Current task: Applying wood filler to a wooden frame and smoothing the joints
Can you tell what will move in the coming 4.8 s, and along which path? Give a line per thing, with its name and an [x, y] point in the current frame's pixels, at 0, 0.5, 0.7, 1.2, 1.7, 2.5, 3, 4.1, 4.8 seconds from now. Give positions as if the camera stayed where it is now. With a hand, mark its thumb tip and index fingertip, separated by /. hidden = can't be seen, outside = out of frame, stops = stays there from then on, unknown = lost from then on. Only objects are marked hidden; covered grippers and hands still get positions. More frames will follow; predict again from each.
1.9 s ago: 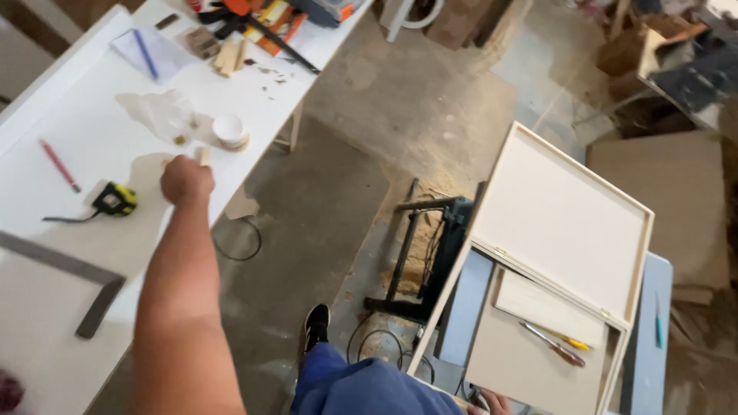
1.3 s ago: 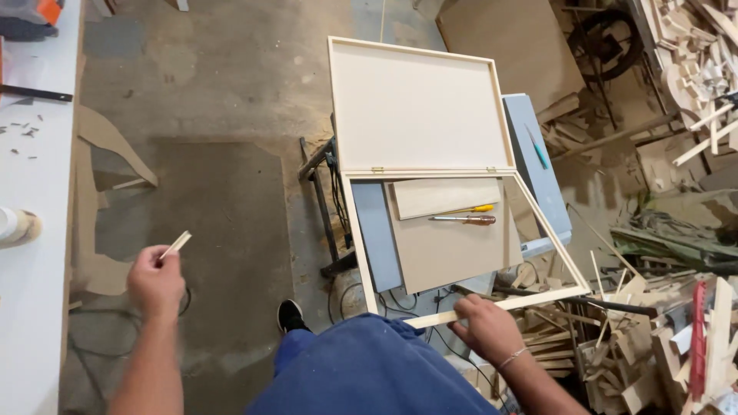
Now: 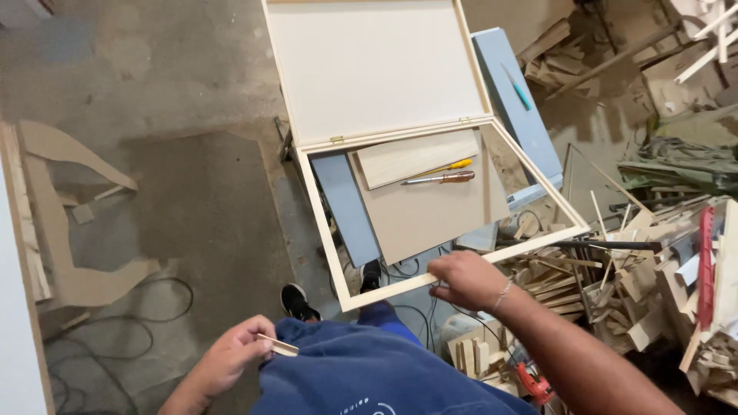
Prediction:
shallow wooden box with hinged frame lid: [398, 133] [393, 85] [423, 67] [460, 29] [388, 61] [381, 81] [379, 81] [380, 81] [386, 84]
small thin wood strips: [279, 346] [315, 225] [359, 178] [387, 124] [383, 126] [391, 142] [293, 148] [381, 187] [346, 189]
left hand: [272, 344]/[272, 345] [310, 234]/[311, 228] [353, 182]/[352, 179] [382, 126]/[383, 123] [381, 128]/[378, 125] [389, 145]/[386, 141] [294, 153]/[288, 152] [382, 190]/[376, 189] [347, 193]/[345, 198]
right hand: [429, 295]/[437, 286] [496, 100]/[506, 77] [553, 58]/[575, 18] [580, 20]/outside [486, 92]/[493, 105] [488, 112]/[494, 114] [481, 86]/[484, 88] [483, 87]/[488, 88] [478, 82]/[485, 94]

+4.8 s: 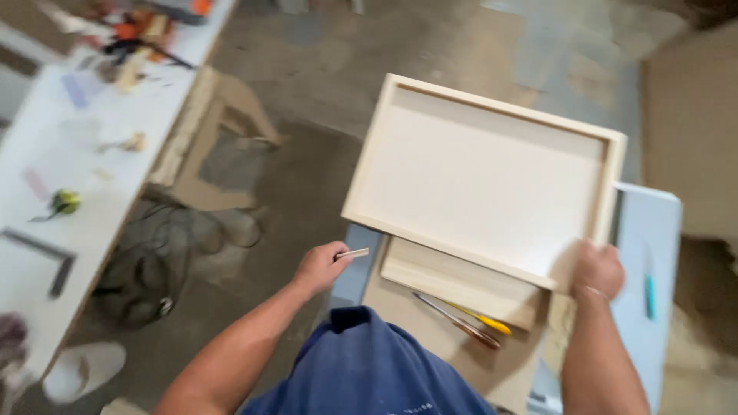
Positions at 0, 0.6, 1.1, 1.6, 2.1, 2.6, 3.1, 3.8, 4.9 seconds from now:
shallow wooden box with hinged frame lid: [484, 182] [496, 176] [484, 176] [485, 145] [493, 179] [499, 210] [458, 212] [477, 208] [503, 188]
small thin wood strips: [353, 254] [92, 205] hidden hidden hidden hidden hidden hidden hidden
left hand: [350, 258]/[347, 260] [89, 197]/[73, 213] [354, 181]/[350, 179] [371, 137]/[360, 139] [349, 108]/[338, 87] [325, 136]/[310, 101] [312, 138]/[295, 149] [455, 213]/[466, 167] [513, 168]/[519, 140]
right hand: [590, 240]/[596, 258] [587, 258]/[594, 281] [582, 228]/[600, 242] [615, 217]/[612, 225] [712, 242]/[715, 240] [725, 272]/[732, 270] [715, 288]/[734, 273] [723, 286]/[719, 272] [680, 266]/[706, 263]

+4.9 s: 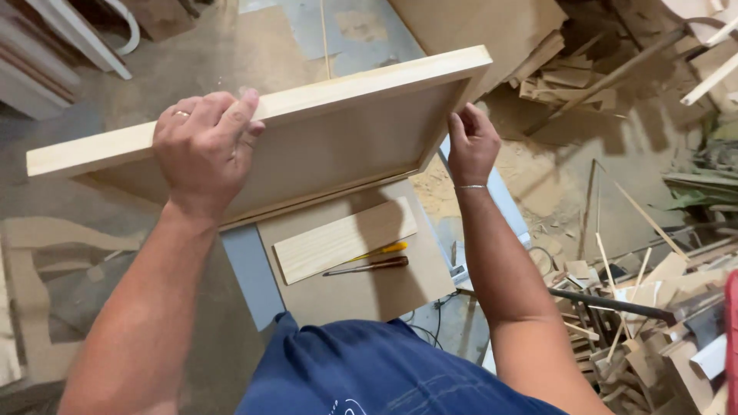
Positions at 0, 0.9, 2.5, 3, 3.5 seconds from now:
shallow wooden box with hinged frame lid: [294, 144] [305, 151] [235, 155] [157, 302] outside
short pale wooden plank: [345, 240] [345, 240] [345, 240] [333, 231] [319, 210]
left hand: [263, 123]/[257, 99] [262, 150]/[249, 116] [74, 175]/[67, 198] unknown
right hand: [455, 115]/[465, 102] [460, 116]/[454, 104] [376, 259]/[374, 252] [360, 246]/[348, 211] [357, 214]/[341, 180]

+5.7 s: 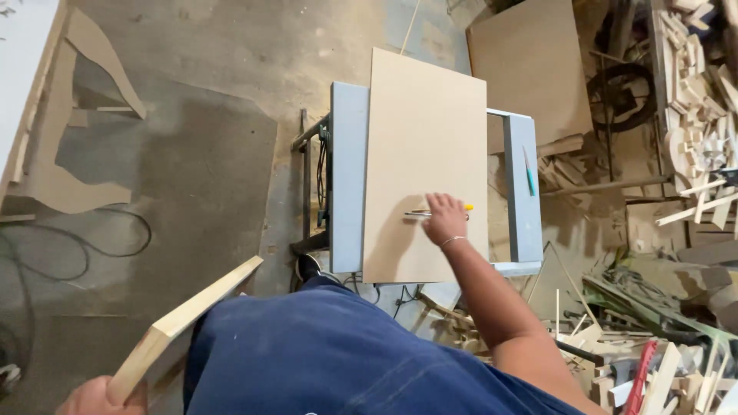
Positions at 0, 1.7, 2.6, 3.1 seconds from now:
shallow wooden box with hinged frame lid: [184, 329] outside [276, 191] [419, 172]
yellow-handled screwdriver: [461, 207] outside stops
brown-handled screwdriver: [436, 214] outside hidden hidden
left hand: [140, 378]/[127, 404] [67, 361]/[27, 387] unknown
right hand: [426, 222]/[427, 195] outside [456, 112]/[430, 84] [523, 192]/[524, 176]

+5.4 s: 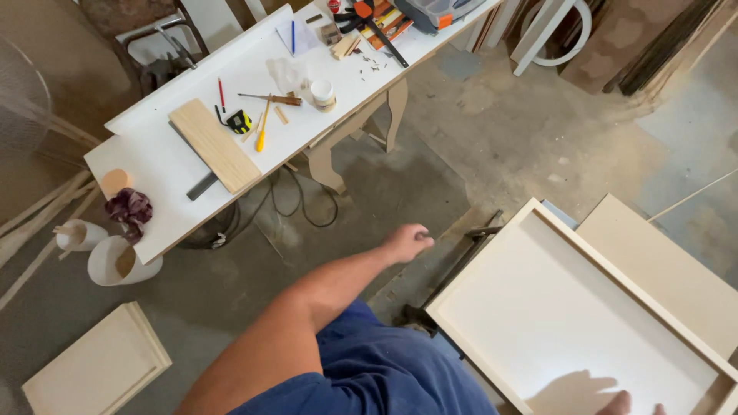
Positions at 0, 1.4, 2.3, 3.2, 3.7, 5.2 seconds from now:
shallow wooden box with hinged frame lid: [577, 323] [560, 328] stops
small jar of wood filler: [324, 98] [351, 192] [423, 269] [451, 368] outside outside
white jar lid: [322, 89] [363, 185] [438, 284] outside outside hidden
left hand: [431, 240]/[425, 233] [356, 207]/[359, 177] [434, 264]/[434, 275] outside/[496, 387] outside outside
right hand: [604, 386]/[626, 393] [382, 184]/[385, 201] [433, 280]/[466, 280] outside outside outside

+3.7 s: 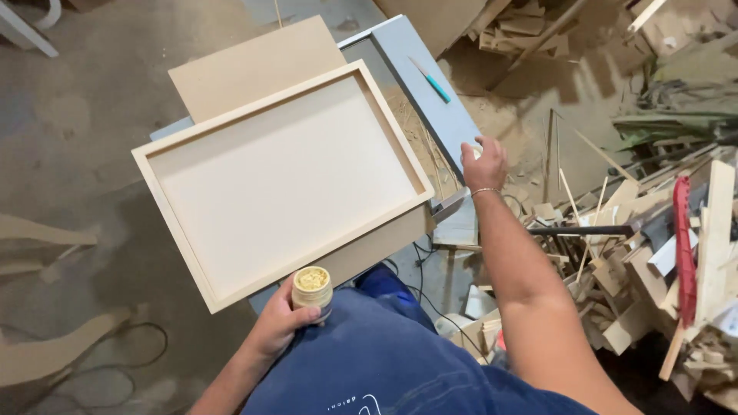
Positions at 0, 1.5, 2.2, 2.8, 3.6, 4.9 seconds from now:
small jar of wood filler: [311, 292] [384, 214] [327, 262] [316, 272] [351, 241] [481, 96]
teal-handled knife: [432, 82] [431, 192] [349, 254] [337, 271] [402, 232] [461, 104]
left hand: [319, 311]/[320, 277] [390, 211]/[365, 197] [356, 263]/[305, 245] [337, 264]/[294, 254] [366, 241]/[330, 224] [320, 110]/[299, 82]
right hand: [466, 145]/[476, 140] [450, 170]/[443, 185] [378, 240]/[350, 246] [371, 262]/[342, 269] [400, 246]/[380, 220] [460, 121]/[468, 84]

